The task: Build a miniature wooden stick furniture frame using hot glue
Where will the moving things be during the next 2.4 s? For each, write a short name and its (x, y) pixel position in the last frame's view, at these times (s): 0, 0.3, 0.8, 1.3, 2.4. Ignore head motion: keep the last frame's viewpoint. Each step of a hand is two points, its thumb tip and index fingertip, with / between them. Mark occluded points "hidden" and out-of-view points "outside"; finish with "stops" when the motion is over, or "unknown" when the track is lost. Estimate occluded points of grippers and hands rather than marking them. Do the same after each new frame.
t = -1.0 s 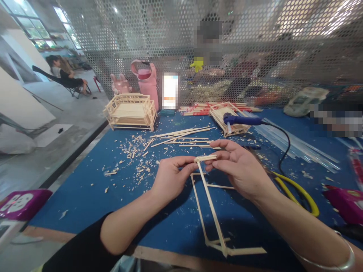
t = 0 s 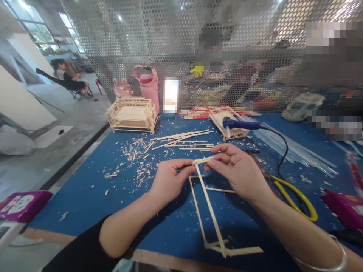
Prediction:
partly built wooden stick frame: (210, 209) (209, 208) (207, 208) (206, 202) (205, 195)
left hand: (195, 166)/(203, 164) (195, 166)/(203, 163) (193, 165)/(199, 165) (187, 168)/(191, 154) (212, 152)/(222, 149)
right hand: (206, 160)/(211, 154) (205, 160)/(210, 157) (219, 148)/(211, 149) (231, 141)/(223, 130) (245, 130)/(237, 117)

